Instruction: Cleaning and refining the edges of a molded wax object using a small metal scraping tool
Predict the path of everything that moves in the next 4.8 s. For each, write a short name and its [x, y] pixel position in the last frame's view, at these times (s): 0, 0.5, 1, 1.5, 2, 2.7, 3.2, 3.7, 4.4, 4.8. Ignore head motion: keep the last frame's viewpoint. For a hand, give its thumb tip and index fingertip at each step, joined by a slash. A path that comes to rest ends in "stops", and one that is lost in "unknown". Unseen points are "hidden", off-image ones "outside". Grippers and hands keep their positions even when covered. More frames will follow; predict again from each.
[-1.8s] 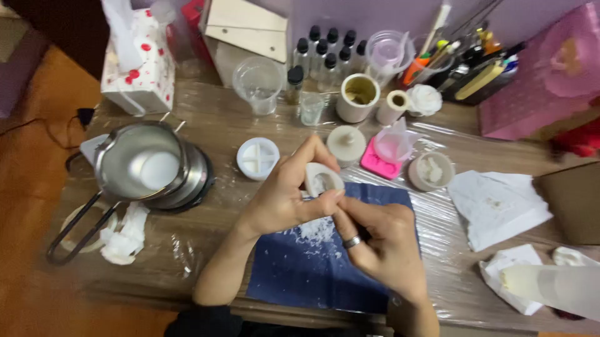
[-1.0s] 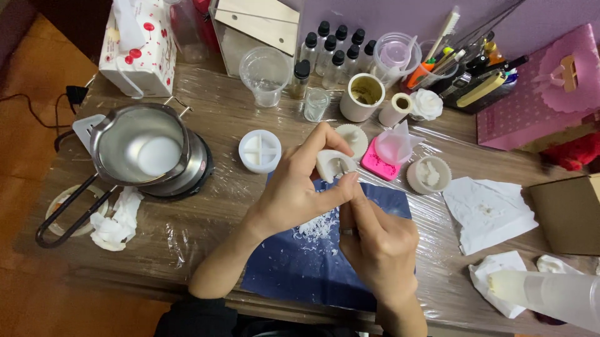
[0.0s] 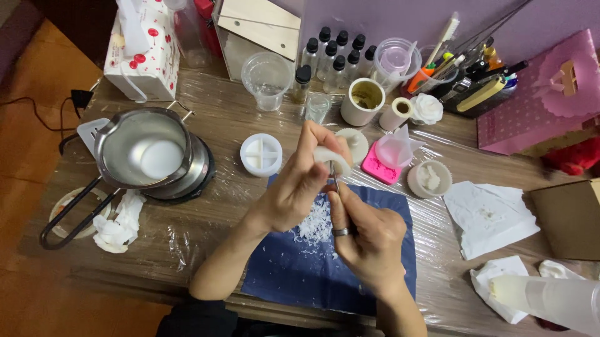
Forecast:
white molded wax piece: [332, 163] [332, 162] [307, 139] [306, 150] [303, 150] [338, 174] stops
thin metal scraping tool: [336, 183] [327, 185] [338, 193] [345, 191] [351, 197] [349, 189] [349, 185] [342, 187] [341, 192] [331, 193]
left hand: [321, 168]/[334, 156] [322, 154]/[333, 155] [288, 129]/[313, 119] [348, 198]/[312, 141] [339, 184]/[310, 142] [359, 198]/[353, 168] [356, 188]/[349, 166] [349, 192]/[338, 164] [347, 190]/[340, 168] [322, 177]/[342, 167]
right hand: [334, 200]/[331, 185] [325, 198]/[324, 185] [336, 202]/[322, 199] [351, 204]/[352, 188] [351, 205]/[348, 191] [356, 207]/[351, 193] [354, 205]/[348, 205] [349, 209]/[339, 203] [340, 202]/[346, 220] [336, 207]/[331, 211]

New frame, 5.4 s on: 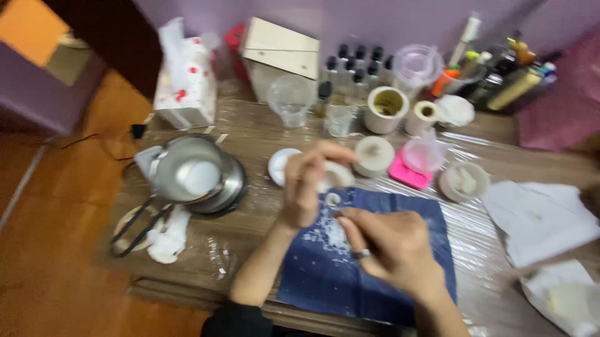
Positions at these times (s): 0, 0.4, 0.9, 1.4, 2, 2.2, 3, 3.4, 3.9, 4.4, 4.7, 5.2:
white molded wax piece: [337, 176] [326, 168] [311, 188] [323, 195] [320, 197] [325, 197] [324, 195] [322, 198] [288, 189] [322, 234] [324, 227] [321, 228]
thin metal scraping tool: [339, 213] [377, 237] [394, 237] [347, 228] [348, 212] [345, 211] [335, 211] [330, 215] [360, 227] [382, 214] [385, 219] [399, 213]
left hand: [316, 158]/[354, 160] [313, 152]/[345, 138] [274, 157]/[337, 190] [307, 173]/[336, 191] [307, 179]/[331, 190] [316, 181]/[335, 192] [316, 163]/[338, 202] [320, 164]/[335, 209] [276, 164]/[309, 189] [337, 201]/[363, 228] [335, 194]/[369, 213] [337, 193]/[374, 202]
right hand: [343, 224]/[341, 219] [400, 244]/[363, 223] [360, 240]/[384, 244] [358, 247]/[340, 216] [355, 225]/[351, 210] [353, 222]/[354, 209] [334, 220]/[344, 209] [332, 225]/[341, 212] [359, 232]/[351, 216] [386, 212]/[385, 197] [397, 217]/[391, 201] [396, 212]/[410, 194]

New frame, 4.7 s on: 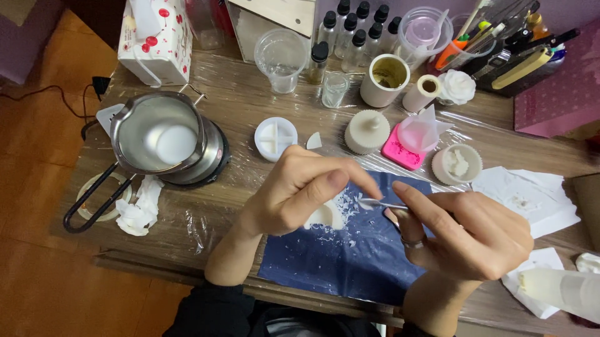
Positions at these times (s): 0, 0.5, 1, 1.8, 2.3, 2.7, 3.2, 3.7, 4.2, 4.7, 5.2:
white molded wax piece: [325, 214] [322, 215] [340, 215] [328, 202] [301, 186] [307, 193] [305, 187] [304, 184] [309, 176] [306, 168] [307, 168]
thin metal scraping tool: [392, 206] [408, 200] [401, 200] [404, 209] [346, 215] [351, 203] [330, 195] [322, 199] [323, 194] [317, 184] [319, 186]
left hand: [345, 177]/[377, 199] [346, 176]/[384, 187] [371, 202]/[384, 201] [348, 181]/[373, 184] [262, 166]/[330, 181] [277, 193]/[329, 184] [267, 169]/[329, 177] [266, 163]/[326, 178] [271, 150]/[326, 174] [270, 146]/[323, 167] [273, 144]/[323, 168]
right hand: [408, 204]/[400, 185] [405, 198]/[422, 178] [417, 190]/[410, 182] [413, 211]/[408, 190] [358, 220]/[355, 204] [364, 208]/[362, 193] [339, 203]/[342, 188] [328, 209]/[334, 193] [330, 202]/[334, 188] [324, 193]/[325, 182] [323, 194]/[324, 185]

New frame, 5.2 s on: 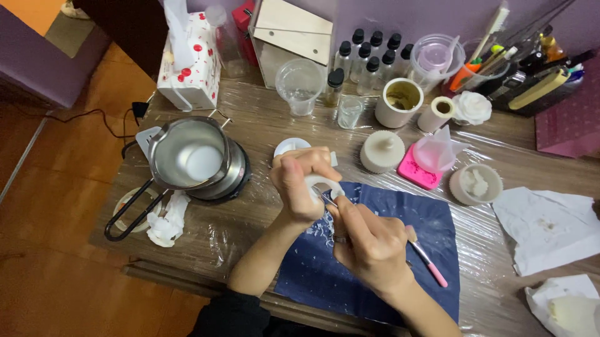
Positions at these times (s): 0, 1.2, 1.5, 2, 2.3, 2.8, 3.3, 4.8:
white molded wax piece: [321, 185] [291, 174] [312, 183] [331, 204] [329, 201] [337, 200] [333, 205] [313, 216]
thin metal scraping tool: [332, 202] [390, 229] [399, 234] [392, 218] [397, 212] [373, 211] [359, 217] [345, 215]
left hand: [289, 163]/[336, 185] [258, 141]/[306, 168] [292, 145]/[330, 181] [304, 159]/[351, 207] [301, 158]/[349, 204] [305, 190]/[362, 196] [298, 191]/[361, 206] [278, 209]/[348, 209]
right hand: [336, 210]/[337, 202] [363, 230]/[397, 244] [363, 238]/[427, 253] [373, 215]/[398, 232] [383, 207]/[401, 221] [382, 218]/[383, 210] [363, 225]/[369, 218] [363, 216]/[356, 208]

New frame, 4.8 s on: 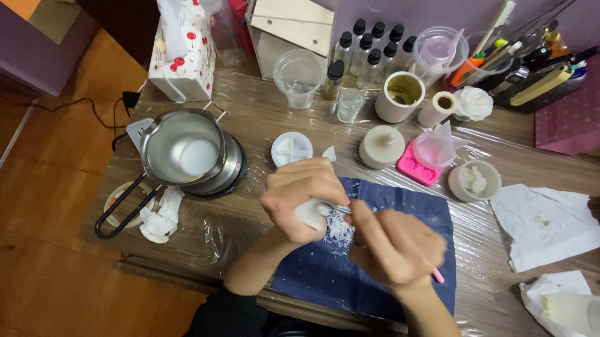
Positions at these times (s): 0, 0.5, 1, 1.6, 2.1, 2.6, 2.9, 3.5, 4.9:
white molded wax piece: [312, 213] [296, 238] [314, 215] [300, 212] [306, 213] [312, 189] [344, 224] [331, 199] [312, 214]
thin metal scraping tool: [343, 211] [318, 234] [354, 215] [326, 213] [325, 217] [378, 227] [418, 235] [378, 232] [338, 220]
left hand: [276, 207]/[348, 206] [255, 231]/[336, 227] [281, 203]/[355, 207] [265, 192]/[335, 207] [282, 188]/[341, 213] [287, 180]/[345, 198] [369, 242]/[385, 226] [309, 173]/[370, 202] [283, 194]/[346, 211]
right hand: [362, 212]/[355, 204] [335, 243]/[338, 253] [379, 218]/[364, 201] [336, 218]/[339, 203] [333, 229]/[326, 217] [364, 226]/[371, 243] [398, 233]/[435, 255] [400, 238]/[390, 237] [350, 233]/[348, 217]

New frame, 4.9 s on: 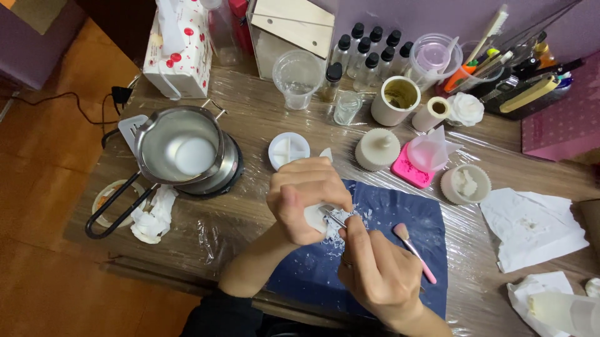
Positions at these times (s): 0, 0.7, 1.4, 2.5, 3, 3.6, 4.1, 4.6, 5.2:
white molded wax piece: [318, 215] [315, 212] [345, 219] [350, 210] [352, 207] [355, 203] [335, 191] [328, 188] [333, 200]
thin metal scraping tool: [338, 221] [331, 221] [411, 224] [390, 209] [388, 209] [380, 212] [378, 219] [369, 218] [360, 213]
left hand: [292, 195]/[349, 213] [299, 178]/[347, 218] [347, 192]/[392, 212] [351, 184]/[377, 210] [369, 190]/[371, 203] [346, 170]/[386, 207] [324, 155]/[363, 193] [317, 149]/[358, 190] [309, 184]/[364, 195]
right hand: [351, 235]/[349, 219] [340, 231]/[339, 227] [402, 222]/[417, 247] [389, 220]/[400, 220] [389, 221]/[393, 211] [385, 229]/[383, 212] [388, 235]/[387, 221] [386, 241]/[378, 221] [379, 230]/[368, 210]

